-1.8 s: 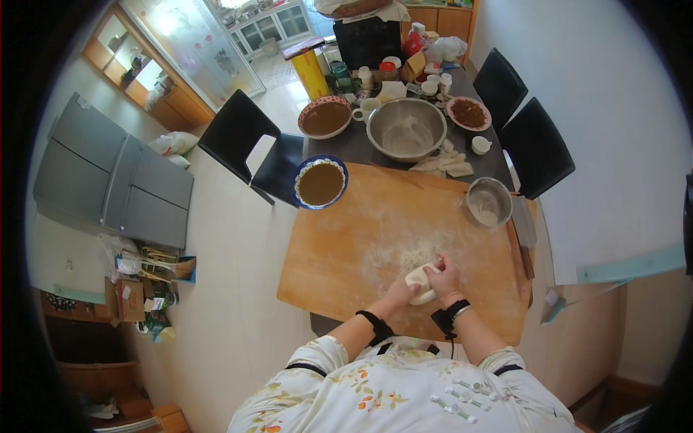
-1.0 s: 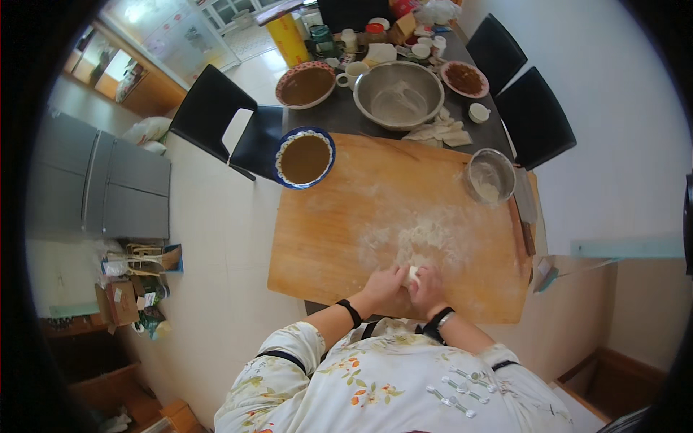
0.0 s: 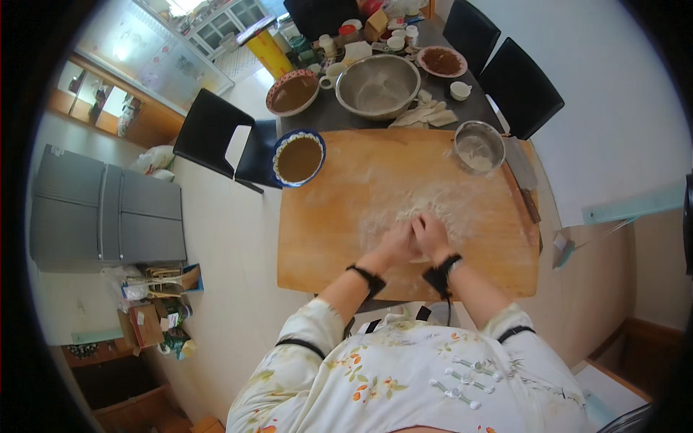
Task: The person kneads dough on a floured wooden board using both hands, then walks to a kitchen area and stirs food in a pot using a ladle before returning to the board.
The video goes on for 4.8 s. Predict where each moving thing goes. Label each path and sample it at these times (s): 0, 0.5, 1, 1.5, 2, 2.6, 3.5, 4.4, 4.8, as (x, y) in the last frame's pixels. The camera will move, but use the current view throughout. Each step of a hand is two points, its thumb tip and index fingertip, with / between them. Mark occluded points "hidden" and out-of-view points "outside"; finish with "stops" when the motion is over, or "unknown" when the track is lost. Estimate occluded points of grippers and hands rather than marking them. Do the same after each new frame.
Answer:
lump of white dough: (418, 245) (415, 244) (465, 256) (482, 256) (427, 247) (428, 251) (421, 255) (416, 248) (416, 248)
left hand: (419, 247)/(417, 227) (416, 244)/(412, 224) (419, 310)/(436, 287) (428, 289)/(448, 275) (388, 224)/(385, 208) (430, 238)/(422, 230) (428, 233)/(423, 225) (382, 245)/(368, 218) (383, 247)/(366, 218)
right hand: (417, 221)/(418, 221) (416, 215)/(418, 215) (468, 259)/(478, 244) (486, 253)/(491, 248) (437, 239)/(436, 232) (435, 273)/(426, 265) (427, 235)/(425, 229) (430, 212)/(417, 196) (477, 159)/(477, 155)

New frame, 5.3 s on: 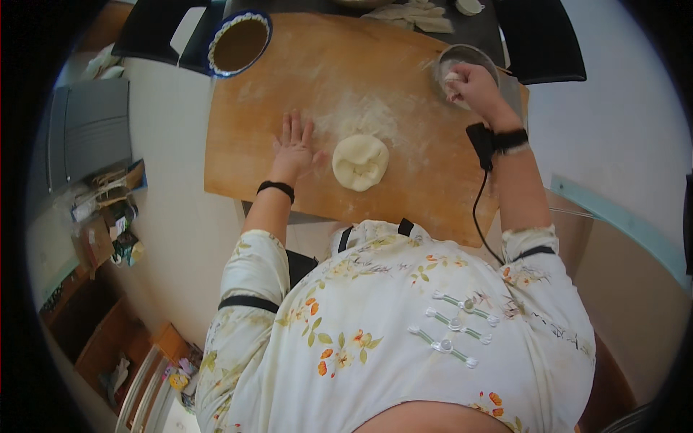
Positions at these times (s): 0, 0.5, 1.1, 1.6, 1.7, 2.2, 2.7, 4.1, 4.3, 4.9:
lump of white dough: (360, 162) (360, 162) (356, 165) (367, 156) (365, 163) (364, 156) (361, 150) (349, 138) (373, 144) (359, 170)
left hand: (322, 156)/(307, 122) (328, 150)/(314, 115) (355, 170)/(349, 139) (368, 130)/(369, 122) (360, 146)/(362, 135) (366, 152)/(366, 133) (362, 151)/(362, 128) (374, 156)/(371, 124) (373, 157)/(373, 131) (363, 160)/(366, 148)
right hand: (450, 86)/(441, 77) (382, 162)/(369, 152) (355, 157)/(362, 151) (379, 121)/(383, 119) (373, 134)/(369, 134) (374, 126)/(376, 127) (366, 126)/(370, 125) (383, 110)/(385, 109) (388, 125)/(396, 118) (359, 151)/(365, 148)

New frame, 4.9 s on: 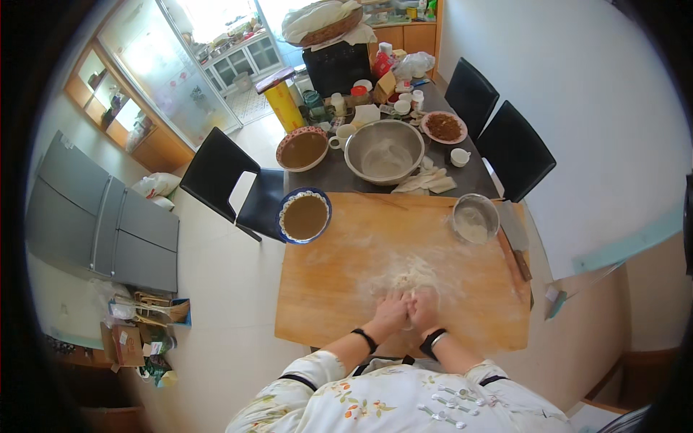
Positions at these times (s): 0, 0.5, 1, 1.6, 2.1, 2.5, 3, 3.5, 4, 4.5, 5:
lump of white dough: (409, 315) (396, 320) (395, 313) (393, 325) (402, 300) (411, 291) (410, 306) (406, 309) (403, 318) (406, 318) (406, 304)
left hand: (410, 308)/(410, 297) (401, 314)/(401, 296) (399, 318)/(396, 293) (397, 326)/(395, 304) (403, 303)/(392, 289) (420, 290)/(408, 284) (411, 296)/(412, 285) (399, 307)/(400, 293) (398, 311)/(395, 296) (406, 323)/(408, 299) (393, 307)/(386, 288)
right hand: (406, 300)/(411, 297) (395, 302)/(396, 291) (397, 290)/(396, 289) (393, 307)/(392, 302) (414, 266)/(411, 266) (419, 265)/(418, 265) (415, 281)/(417, 280) (400, 300)/(404, 295) (396, 301)/(400, 299) (406, 303)/(407, 299) (419, 282)/(419, 278)

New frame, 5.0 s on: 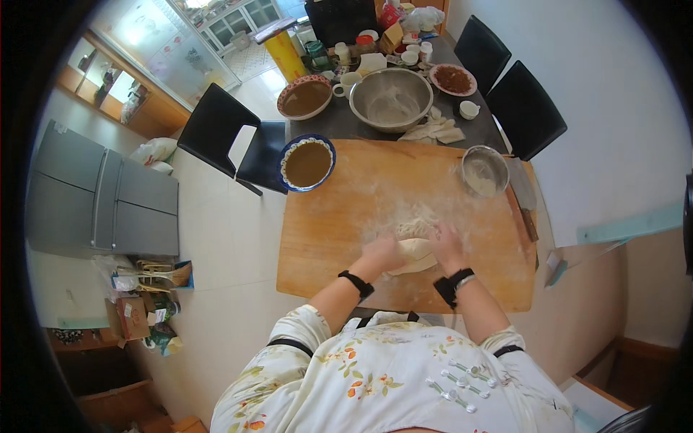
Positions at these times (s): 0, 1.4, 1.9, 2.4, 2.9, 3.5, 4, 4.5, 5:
lump of white dough: (413, 257) (407, 268) (405, 272) (405, 271) (414, 254) (413, 277) (409, 250) (419, 252) (407, 258)
left hand: (399, 259)/(393, 238) (405, 267)/(404, 248) (408, 271)/(405, 249) (405, 281)/(405, 257) (412, 257)/(403, 234) (413, 279)/(419, 263) (413, 247)/(410, 229) (416, 247)/(414, 232) (413, 256)/(412, 236)
right hand: (427, 233)/(427, 230) (408, 250)/(408, 247) (408, 256)/(409, 255) (409, 252)/(408, 247) (431, 219)/(426, 222) (406, 269)/(411, 269) (412, 219)/(411, 222) (418, 223)/(420, 225) (409, 234)/(408, 230)

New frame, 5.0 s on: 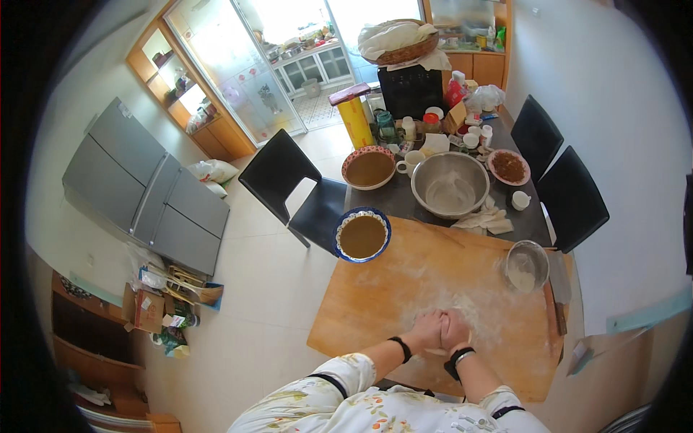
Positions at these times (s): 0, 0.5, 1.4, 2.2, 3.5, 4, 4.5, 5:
lump of white dough: (437, 341) (430, 357) (442, 352) (454, 334) (439, 341) (446, 340) (442, 341) (438, 342)
left hand: (444, 340)/(446, 321) (430, 361)/(435, 341) (445, 349)/(447, 337) (456, 333)/(459, 314) (434, 348)/(437, 327) (436, 353)/(435, 327) (434, 371)/(438, 352) (435, 345)/(429, 333)
right hand: (444, 318)/(443, 315) (432, 344)/(433, 333) (446, 340)/(446, 338) (459, 310)/(460, 310) (440, 320)/(439, 321) (436, 323)/(439, 320) (433, 349)/(438, 341) (438, 321)/(441, 326)

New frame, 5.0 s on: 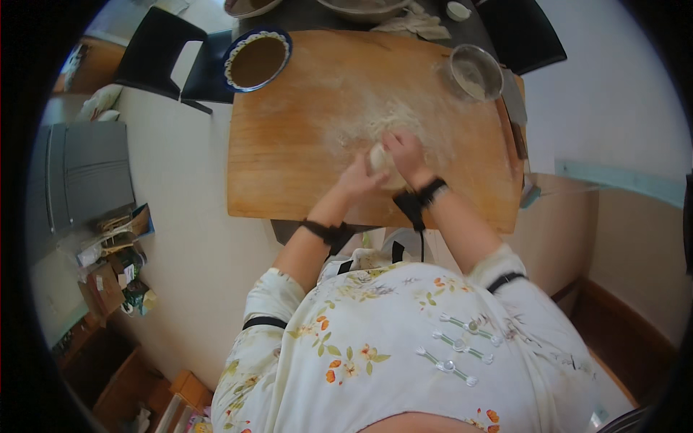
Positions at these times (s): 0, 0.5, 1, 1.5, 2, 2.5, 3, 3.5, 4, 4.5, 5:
lump of white dough: (386, 165) (395, 158) (394, 175) (405, 155) (402, 168) (394, 188) (398, 190) (406, 166) (322, 131) (398, 114) (409, 160)
left hand: (383, 169)/(372, 155) (391, 156)/(382, 143) (391, 179)/(388, 155) (404, 163)/(390, 148) (395, 176)/(390, 156) (391, 193)/(395, 161) (403, 196)/(402, 164) (396, 172)/(387, 142) (333, 138)/(309, 111) (404, 130)/(397, 99) (401, 170)/(415, 147)
right hand: (382, 137)/(386, 144) (396, 124)/(401, 135) (392, 151)/(396, 154) (417, 128)/(413, 127) (397, 154)/(403, 149) (397, 162)/(401, 161) (402, 164)/(402, 163) (424, 124)/(416, 126) (513, 227)/(512, 223) (504, 236)/(503, 232) (513, 236)/(512, 231)

